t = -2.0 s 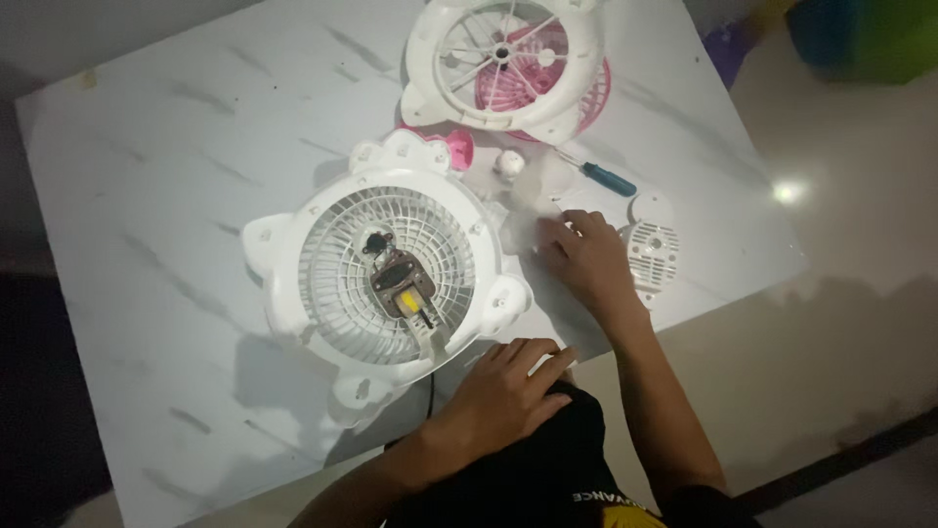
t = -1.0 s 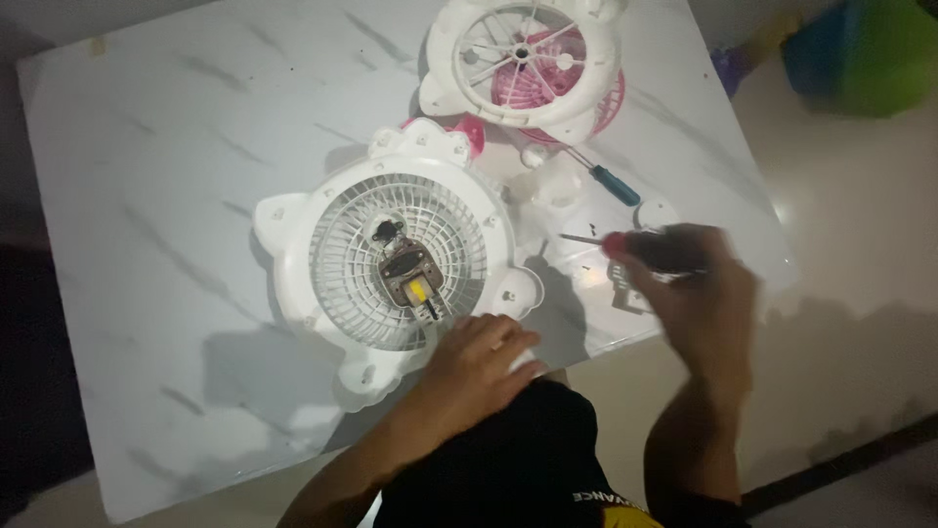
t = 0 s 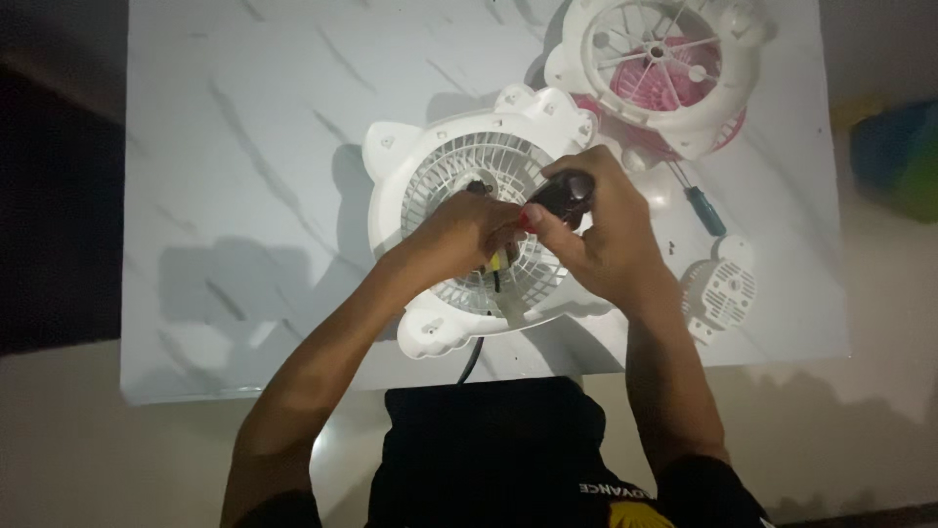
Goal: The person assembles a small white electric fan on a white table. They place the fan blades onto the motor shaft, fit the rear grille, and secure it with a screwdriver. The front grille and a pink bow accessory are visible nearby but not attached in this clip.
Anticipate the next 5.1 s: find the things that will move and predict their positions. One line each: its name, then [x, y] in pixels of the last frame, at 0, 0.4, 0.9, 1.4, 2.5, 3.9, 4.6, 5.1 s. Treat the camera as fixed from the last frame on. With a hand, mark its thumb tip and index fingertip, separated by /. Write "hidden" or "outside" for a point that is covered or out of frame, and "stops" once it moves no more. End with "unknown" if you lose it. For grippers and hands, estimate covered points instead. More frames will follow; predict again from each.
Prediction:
red and black screwdriver: [551, 202] [552, 203] [561, 209] [554, 211] [565, 201] [524, 170] [510, 176] [519, 190]
left hand: [519, 233]/[516, 232] [509, 229]/[510, 237] [504, 249]/[510, 248] [508, 245]/[520, 238] [508, 237]/[498, 243] [509, 216]/[512, 204] stops
right hand: [527, 215]/[553, 171] [519, 209]/[556, 177] [531, 225]/[544, 233] [537, 167]/[537, 218] [525, 198]/[546, 232] [518, 173]/[556, 152] [494, 182]/[541, 151] [505, 201]/[498, 157]

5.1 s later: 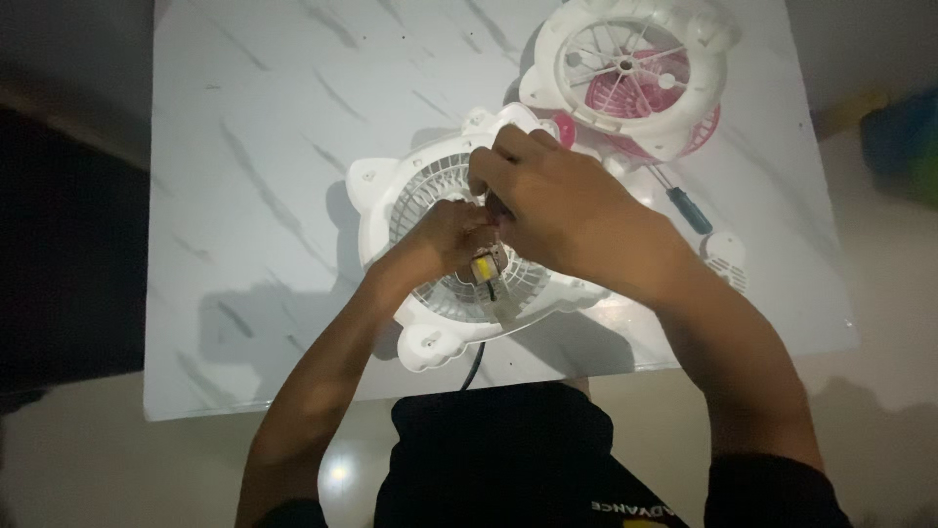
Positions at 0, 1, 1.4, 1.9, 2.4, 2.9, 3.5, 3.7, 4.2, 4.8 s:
red and black screwdriver: [495, 210] [444, 217] [438, 226] [470, 239] [467, 232] [469, 221] [437, 222] [440, 232] hidden hidden
left hand: [500, 237]/[503, 225] [457, 254]/[457, 243] [441, 257]/[441, 255] [457, 265]/[450, 256] [452, 251]/[442, 229] [446, 249]/[447, 226] [447, 262]/[456, 247] [439, 260]/[451, 250] [430, 265]/[431, 257] [436, 261]/[439, 256]
right hand: [484, 222]/[473, 181] [430, 243]/[437, 196] [424, 250]/[428, 206] [428, 208]/[461, 242] [419, 218]/[441, 241] [448, 193]/[450, 226] [421, 248]/[444, 213] [431, 257]/[440, 194] [426, 249]/[424, 207] [431, 247]/[444, 188]

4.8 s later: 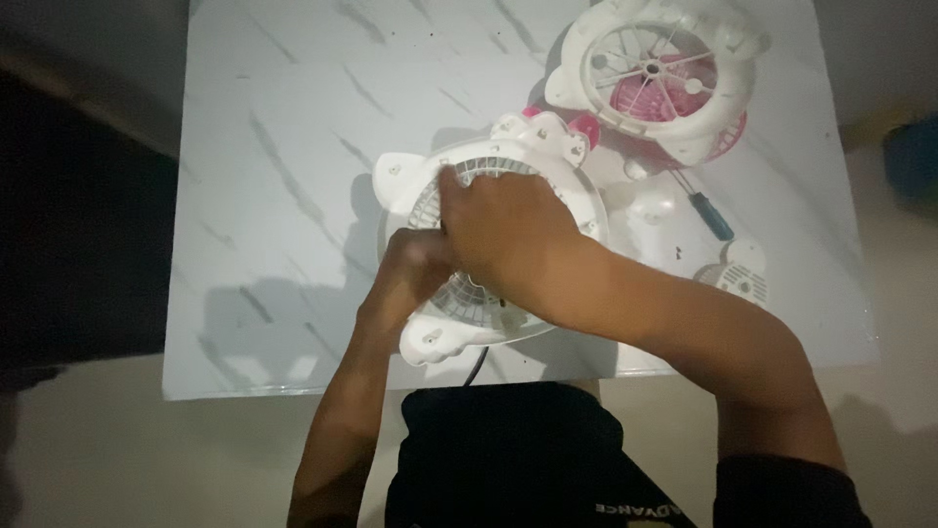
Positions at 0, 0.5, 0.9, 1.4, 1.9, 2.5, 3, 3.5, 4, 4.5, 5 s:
red and black screwdriver: hidden hidden hidden [473, 230] [473, 235] [538, 184] [722, 227] hidden hidden hidden hidden
left hand: [456, 260]/[459, 255] [468, 255]/[465, 244] [464, 266]/[464, 253] [475, 262]/[478, 250] [478, 257]/[480, 248] [468, 252]/[473, 245] [477, 262]/[465, 251] [520, 254]/[512, 249] [495, 263]/[494, 265] [609, 228]/[608, 223] [665, 287]/[646, 258]
right hand: [454, 248]/[470, 188] [458, 253]/[428, 221] [470, 268]/[442, 234] [461, 248]/[492, 202] [463, 261]/[435, 198] [517, 207]/[548, 126] [693, 198]/[732, 172] [577, 212]/[588, 188] [573, 230]/[587, 192] [669, 224]/[635, 218] [659, 270]/[663, 245]

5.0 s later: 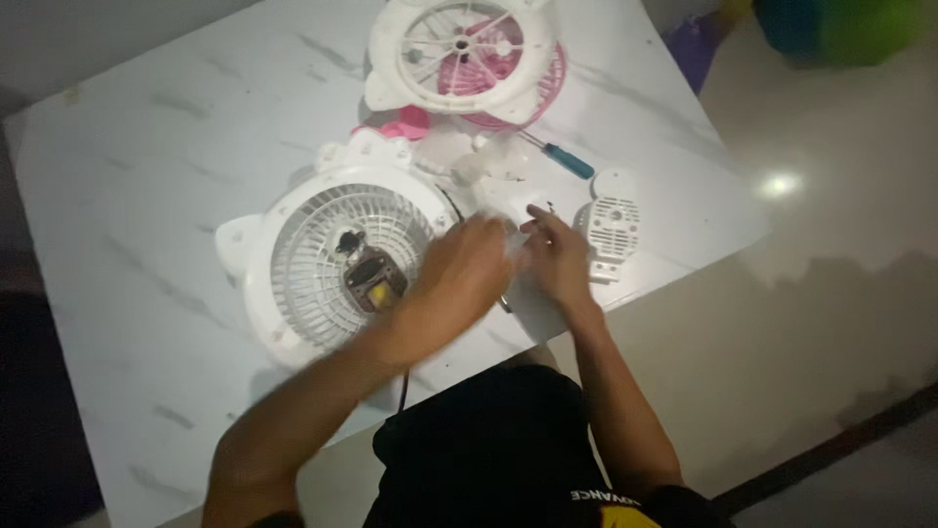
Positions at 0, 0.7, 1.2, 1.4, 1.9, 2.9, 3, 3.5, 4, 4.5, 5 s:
white fan housing with grille and motor: [356, 267] [366, 265] [386, 264] [382, 266] [382, 261] [372, 271] stops
white vented motor cover: [613, 224] [613, 224] [649, 222] [642, 221] [444, 258] [394, 279] [395, 280] [395, 283] [381, 270] [381, 281] [381, 281]
left hand: [524, 258]/[502, 235] [434, 346]/[440, 306] [447, 345]/[455, 308] [456, 351]/[454, 312] [421, 351]/[392, 307] [400, 322]/[367, 261] [400, 327]/[366, 256] [402, 332]/[377, 250] [400, 316]/[357, 233] [525, 416]/[511, 406] [536, 363]/[539, 342]
right hand: [534, 235]/[531, 210] [567, 230]/[585, 212] [615, 242]/[659, 219] [608, 247]/[653, 225] [443, 313]/[459, 259] [406, 336]/[401, 287] [405, 336]/[403, 290] [399, 339]/[404, 288] [475, 317]/[476, 307] [553, 258]/[562, 250] [544, 235]/[550, 238]

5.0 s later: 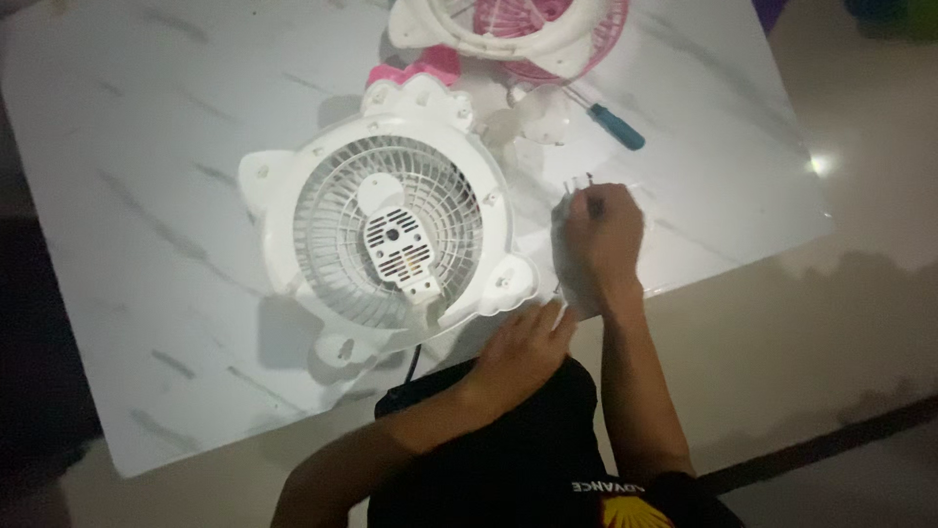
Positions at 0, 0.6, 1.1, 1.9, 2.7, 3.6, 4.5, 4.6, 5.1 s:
red and black screwdriver: [454, 189] [454, 189] [454, 189] [454, 189] [454, 189] [476, 192] [595, 144] [543, 151] [422, 150]
long thin screw: [576, 186] [500, 210] hidden hidden hidden hidden hidden hidden hidden
left hand: [557, 336]/[563, 313] [583, 309]/[588, 302] [400, 358]/[421, 303] [378, 270]/[386, 228] [368, 263]/[387, 213] [386, 259]/[382, 243] [436, 279]/[420, 231] [421, 267]/[410, 227] [418, 226]/[422, 226]
right hand: [577, 196]/[582, 199] [503, 225]/[487, 200] [423, 244]/[419, 229] [448, 252]/[435, 241] [428, 253]/[421, 236] [502, 255]/[515, 237] [551, 217]/[539, 215] [493, 213]/[483, 210] [417, 198]/[417, 187]

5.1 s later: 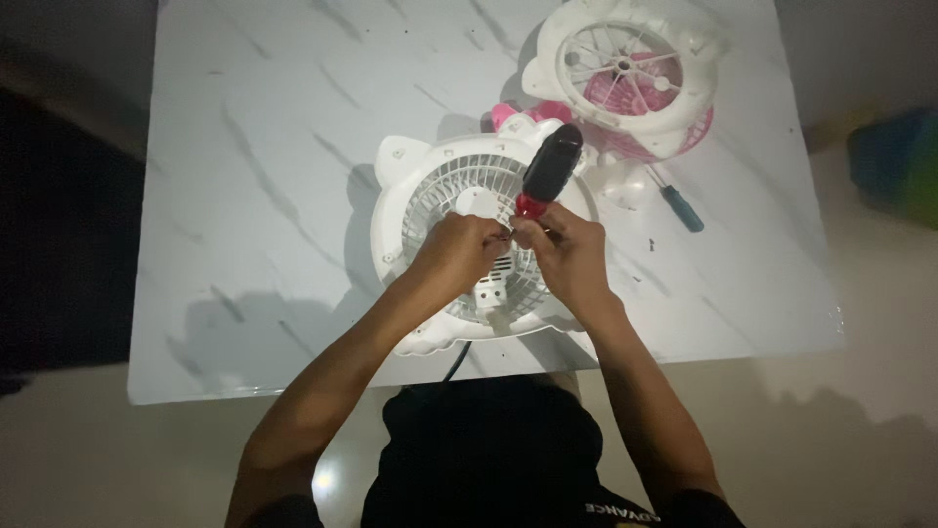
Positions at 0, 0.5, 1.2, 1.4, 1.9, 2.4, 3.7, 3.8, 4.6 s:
red and black screwdriver: [541, 185] [532, 214] [526, 213] [525, 203] [517, 232] [517, 213] [480, 214] [479, 213] [461, 220]
left hand: [507, 247]/[506, 249] [514, 243]/[514, 242] [515, 244]/[507, 245] [516, 244]/[495, 252] [495, 255]/[486, 259] [502, 249]/[493, 253] [472, 249]/[469, 249] [474, 248]/[472, 247] [460, 252]/[459, 248]
right hand: [519, 223]/[519, 214] [508, 241]/[516, 220] [523, 226]/[522, 169] [505, 222]/[529, 168] [485, 263]/[484, 194] [491, 234]/[499, 160] [448, 241]/[455, 181] [446, 239]/[454, 177] [448, 251]/[437, 190]

